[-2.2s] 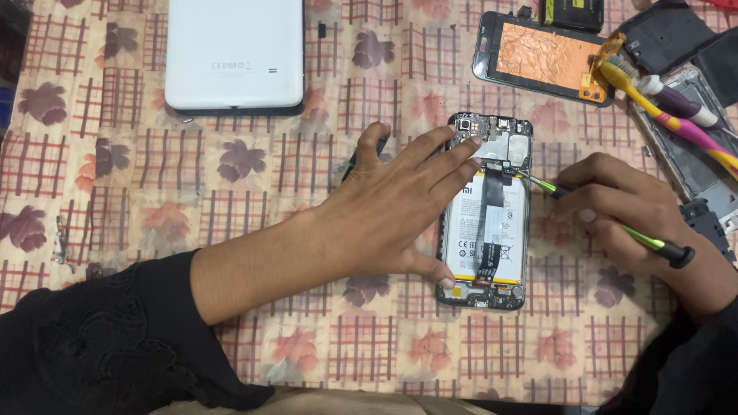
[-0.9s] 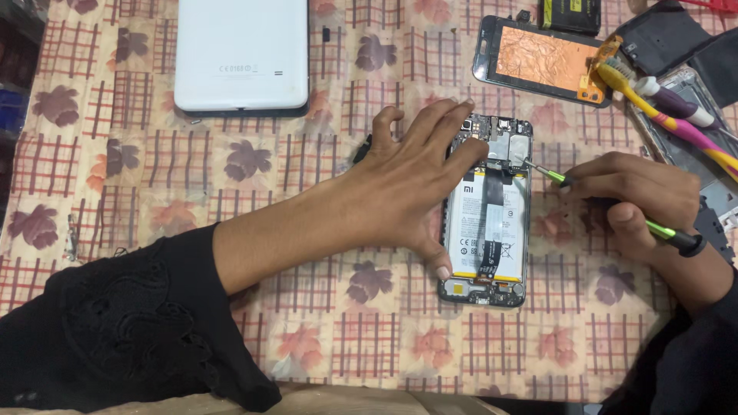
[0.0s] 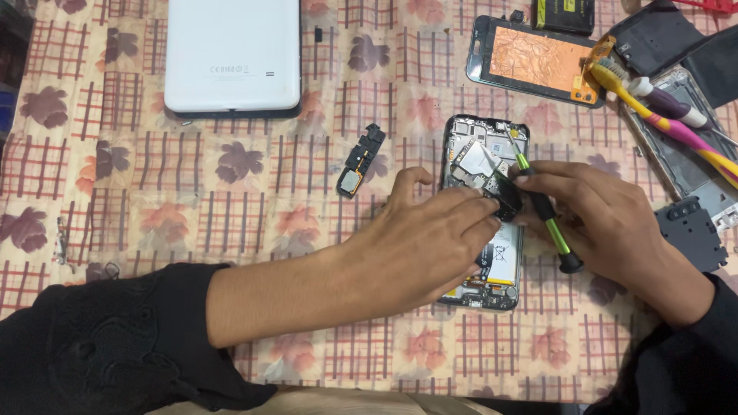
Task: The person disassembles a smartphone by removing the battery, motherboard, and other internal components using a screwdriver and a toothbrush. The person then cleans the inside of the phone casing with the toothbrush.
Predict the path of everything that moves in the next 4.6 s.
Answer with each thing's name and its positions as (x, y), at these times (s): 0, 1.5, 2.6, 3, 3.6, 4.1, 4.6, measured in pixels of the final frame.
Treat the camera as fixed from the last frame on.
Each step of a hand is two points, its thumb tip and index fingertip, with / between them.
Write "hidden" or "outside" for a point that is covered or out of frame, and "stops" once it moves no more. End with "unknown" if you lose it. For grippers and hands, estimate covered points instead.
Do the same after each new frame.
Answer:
green and black screwdriver: (543, 207) (585, 191) (594, 200) (575, 216) (592, 218) (639, 215) (685, 151)
phone motherboard: (487, 175) (527, 160) (538, 159) (535, 167) (543, 165) (561, 175) (620, 195)
white Mi battery with yellow edges: (500, 254) (500, 254) (500, 254) (500, 254) (500, 254) (499, 241) (498, 206)
left hand: (467, 267)/(488, 218) (458, 299)/(485, 152) (464, 300)/(496, 146) (464, 309)/(486, 144) (473, 301)/(492, 142) (486, 237)/(491, 135) (480, 188)/(486, 140)
right hand: (519, 224)/(525, 183) (536, 201)/(577, 155) (550, 190)/(570, 179) (543, 200)/(564, 188) (574, 196)/(587, 186) (597, 220)/(629, 190) (644, 155)/(627, 151)

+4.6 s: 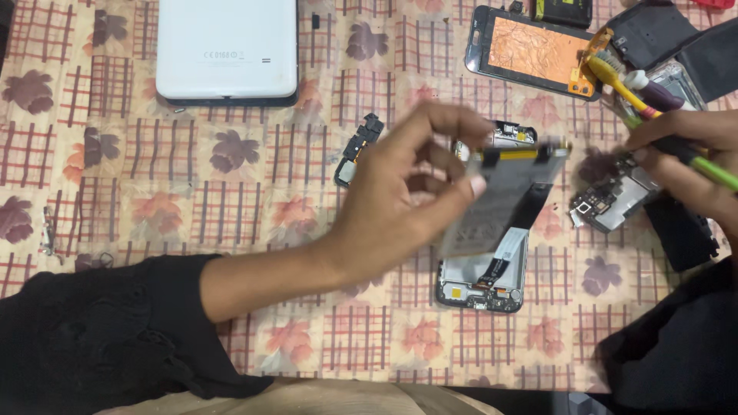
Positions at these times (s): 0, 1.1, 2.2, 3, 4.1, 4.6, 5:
green and black screwdriver: (680, 150) (585, 179) stops
phone motherboard: (615, 194) (611, 169) stops
white Mi battery with yellow edges: (502, 198) (259, 128) (261, 171) stops
yellow and pink toothbrush: (649, 112) (660, 115) (587, 159) (557, 166) (586, 188) (578, 185) (559, 217)
open smartphone casing with flex cable: (484, 225) (484, 225) (482, 206) (468, 223) (465, 231) stops
left hand: (479, 183)/(486, 134) (263, 83)/(276, 50) (440, 351)/(480, 282) (449, 321)/(445, 298) (445, 322)/(437, 306) (465, 332)/(442, 318) (455, 315)/(443, 311)
right hand: (639, 154)/(623, 150) (646, 124)/(677, 96) (582, 175)/(593, 142) (572, 204)/(560, 172) (624, 210)/(609, 183) (608, 218)/(593, 203) (576, 242)/(561, 223)

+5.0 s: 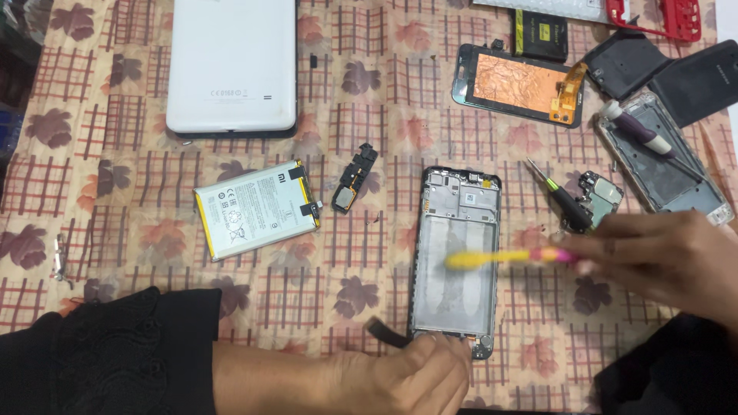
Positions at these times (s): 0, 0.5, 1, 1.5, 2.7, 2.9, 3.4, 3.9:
yellow and pink toothbrush: (544, 255) (511, 295) (530, 234) (580, 285) (571, 258) (565, 262) (566, 271) (568, 273)
left hand: (451, 348)/(439, 344) (430, 367)/(446, 358) (429, 374)/(439, 357) (457, 346)/(457, 320) (463, 341)/(451, 331) (459, 332)/(449, 325) (427, 360)/(423, 343) (426, 350)/(441, 324)
right hand: (568, 270)/(552, 250) (546, 284)/(536, 279) (567, 264)/(553, 248) (629, 295)/(612, 277) (586, 275)/(576, 239) (589, 280)/(574, 238) (589, 287)/(572, 245) (591, 288)/(573, 245)

